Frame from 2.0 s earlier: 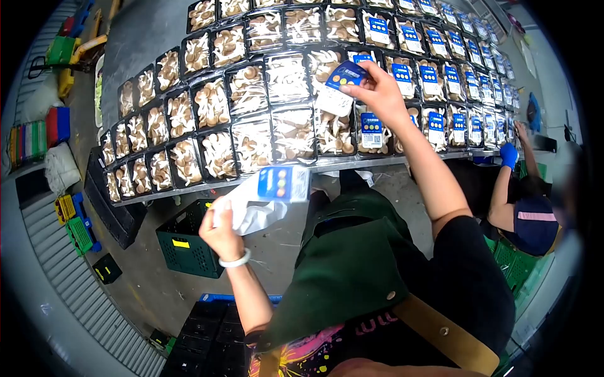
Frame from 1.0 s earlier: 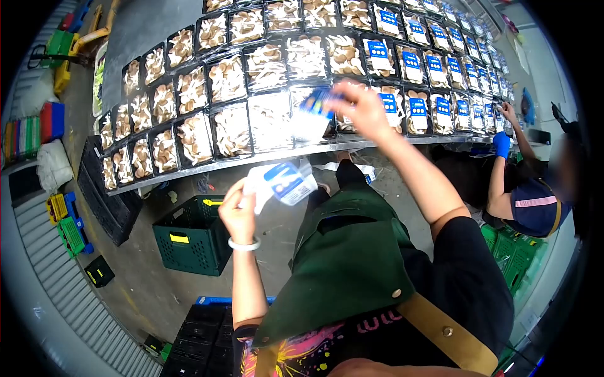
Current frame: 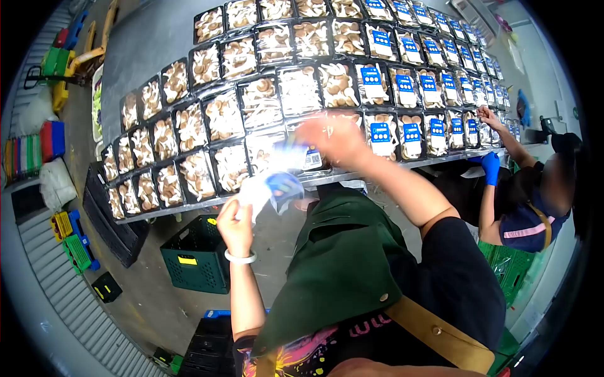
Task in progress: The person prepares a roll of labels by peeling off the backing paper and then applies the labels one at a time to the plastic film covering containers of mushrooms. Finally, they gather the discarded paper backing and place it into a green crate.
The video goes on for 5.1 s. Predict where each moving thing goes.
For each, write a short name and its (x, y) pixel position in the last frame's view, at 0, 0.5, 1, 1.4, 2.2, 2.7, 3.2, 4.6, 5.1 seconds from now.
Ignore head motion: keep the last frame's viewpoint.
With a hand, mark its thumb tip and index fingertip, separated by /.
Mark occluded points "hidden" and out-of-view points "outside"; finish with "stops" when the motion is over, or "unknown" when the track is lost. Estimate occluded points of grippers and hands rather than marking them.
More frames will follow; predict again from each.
long label strip with white backing: (269, 191) (259, 151) (295, 119) (279, 97) (282, 95) (292, 99) (286, 130) (253, 138) (279, 136)
blue and white label: (288, 156) (335, 83) stops
blue and white label: hidden hidden (310, 64) (348, 37) stops
blue and white label: hidden hidden hidden hidden outside (347, 4) stops
left hand: (247, 203)/(240, 214) (241, 141)/(238, 140) (264, 117)/(259, 120) (255, 83)/(250, 75) (252, 79)/(248, 83) (270, 91)/(270, 85) (267, 117)/(259, 122) (231, 136)/(225, 127) (260, 135)/(256, 133)
right hand: (304, 143)/(303, 131) (331, 84)/(338, 64) (328, 49)/(325, 43) (350, 38)/(355, 24) outside (322, 17)/(321, 11) (286, 93)/(283, 88) outside (287, 72)/(281, 66)

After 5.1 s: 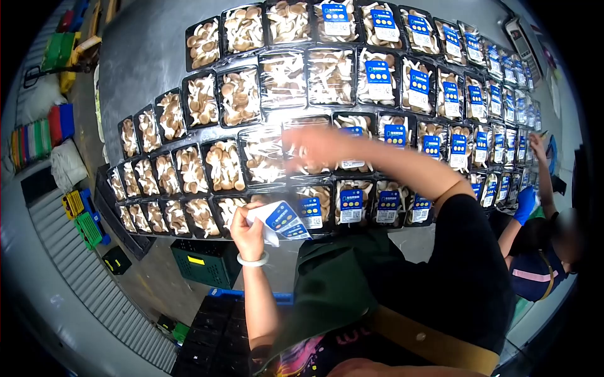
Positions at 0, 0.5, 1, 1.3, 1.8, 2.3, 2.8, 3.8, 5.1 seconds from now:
long label strip with white backing: (278, 220) (284, 230) (272, 248) (282, 251) (267, 292) outside (234, 357) (213, 291) (215, 252)
blue and white label: hidden (282, 205) (330, 75) stops
blue and white label: hidden hidden hidden hidden hidden hidden (239, 357) (269, 224) (262, 229)
left hand: (259, 216)/(255, 217) (259, 233)/(254, 245) (263, 248)/(256, 243) (268, 256)/(266, 254) (251, 299)/(248, 303) outside (226, 354)/(217, 353) (208, 293)/(205, 291) (202, 243)/(201, 243)
right hand: (290, 163)/(285, 139) (297, 188)/(287, 177) (334, 78)/(345, 56) (301, 174)/(305, 148) (283, 298)/(280, 289) (270, 363)/(268, 357) (244, 365)/(236, 353) (273, 228)/(270, 215) (295, 166)/(304, 140)

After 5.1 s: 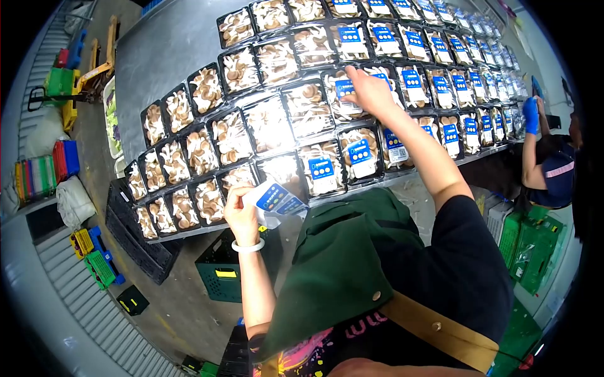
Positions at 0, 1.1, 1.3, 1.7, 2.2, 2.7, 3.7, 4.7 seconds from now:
long label strip with white backing: (272, 201) (269, 184) (272, 177) (271, 185) (270, 169) (281, 178) (231, 178) (131, 340)
blue and white label: hidden hidden hidden hidden (270, 167) (272, 165) (312, 45) (312, 45)
left hand: (256, 192)/(254, 191) (250, 177)/(249, 174) (257, 167)/(252, 162) (257, 165)/(253, 173) (259, 161)/(261, 153) (260, 167)/(254, 171) (216, 171)/(211, 180) (123, 369)/(118, 370)
right hand: (343, 101)/(347, 75) (314, 114)/(309, 98) (296, 137)/(289, 121) (281, 141)/(274, 129) (273, 157)/(277, 148) (274, 152)/(273, 148) (299, 79)/(295, 65) (285, 143)/(277, 130)

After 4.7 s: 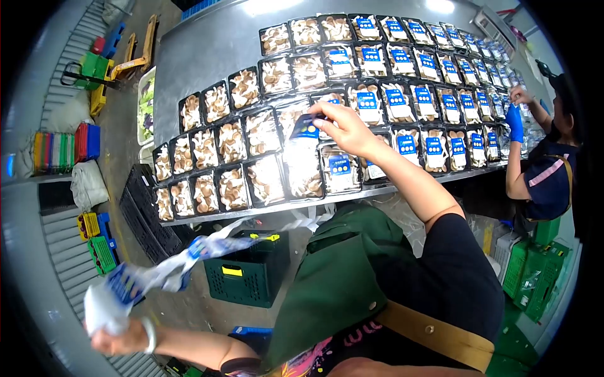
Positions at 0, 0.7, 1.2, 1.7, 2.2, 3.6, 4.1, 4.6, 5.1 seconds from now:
long label strip with white backing: (127, 286) (258, 146) (271, 104) (242, 103) (194, 207) (238, 283) (195, 193) (213, 114) (231, 92)
blue and white label: (303, 138) (341, 23) (335, 28) hidden hidden hidden hidden hidden hidden
blue and white label: hidden hidden hidden hidden hidden (242, 278) (288, 33) (302, 28) (301, 27)
left hand: (107, 313)/(101, 315) (243, 147)/(240, 140) (257, 101)/(254, 98) (223, 100)/(221, 103) (151, 213)/(152, 215) (227, 266)/(219, 276) (178, 190)/(171, 183) (193, 108)/(186, 115) (219, 88)/(212, 83)
right hand: (316, 120)/(310, 111) (342, 25)/(343, 14) (338, 31)/(334, 18) (301, 53)/(297, 42) (252, 214)/(239, 198) (249, 275)/(246, 264) (293, 30)/(297, 23) (304, 30)/(303, 19) (253, 51)/(258, 46)

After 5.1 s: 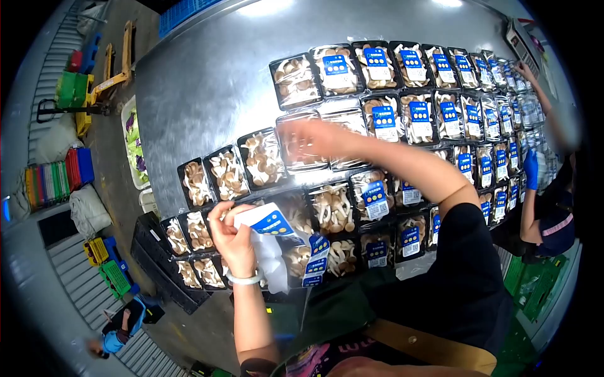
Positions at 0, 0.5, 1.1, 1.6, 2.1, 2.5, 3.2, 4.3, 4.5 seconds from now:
long label strip with white backing: (266, 224) (266, 218) (267, 245) (281, 258) (263, 260) (275, 266) (241, 296) (279, 310) (282, 295)
blue and white label: hidden (275, 144) (294, 81) stops
blue and white label: hidden hidden hidden (277, 247) (348, 134) stops
blue and white label: hidden hidden hidden hidden hidden hidden hidden (276, 291) (281, 276)
left hand: (246, 216)/(235, 210) (250, 226)/(241, 247) (248, 240)/(247, 238) (259, 238)/(258, 235) (249, 255)/(241, 261) (264, 260)/(263, 257) (226, 300)/(225, 295) (259, 286)/(260, 285) (260, 274)/(256, 284)
right hand: (287, 155)/(287, 130) (287, 134)/(287, 120) (299, 89)/(293, 67) (279, 246)/(277, 234) (346, 130)/(350, 114) (351, 141)/(347, 116) (267, 269)/(255, 259) (274, 297)/(275, 286) (285, 274)/(283, 264)

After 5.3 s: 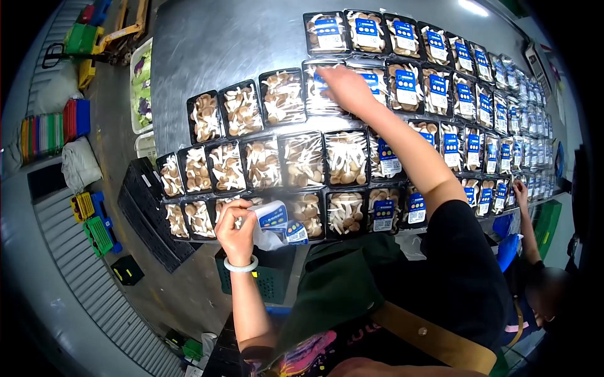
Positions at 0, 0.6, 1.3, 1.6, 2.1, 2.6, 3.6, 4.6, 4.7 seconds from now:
long label strip with white backing: (271, 222) (282, 239) (246, 242) (254, 244) (238, 277) (222, 319) (249, 294) (241, 286) (236, 293)
blue and white label: hidden (268, 228) (275, 97) stops
blue and white label: hidden hidden hidden hidden (273, 229) (342, 161) (344, 174) stops
blue and white label: hidden hidden hidden hidden hidden hidden (344, 226) (334, 261) (334, 261)
left hand: (253, 213)/(250, 214) (252, 221)/(245, 232) (232, 236)/(228, 234) (239, 239)/(237, 236) (219, 286)/(217, 282) (206, 328)/(203, 328) (233, 295)/(222, 295) (230, 294)/(229, 297) (224, 297)/(218, 301)
right hand: (327, 97)/(322, 76) (270, 211)/(267, 206) (282, 107)/(273, 96) (262, 227)/(254, 208) (284, 233)/(285, 224) (347, 167)/(347, 146) (345, 228)/(351, 213) (302, 246)/(306, 231) (303, 233)/(307, 218)

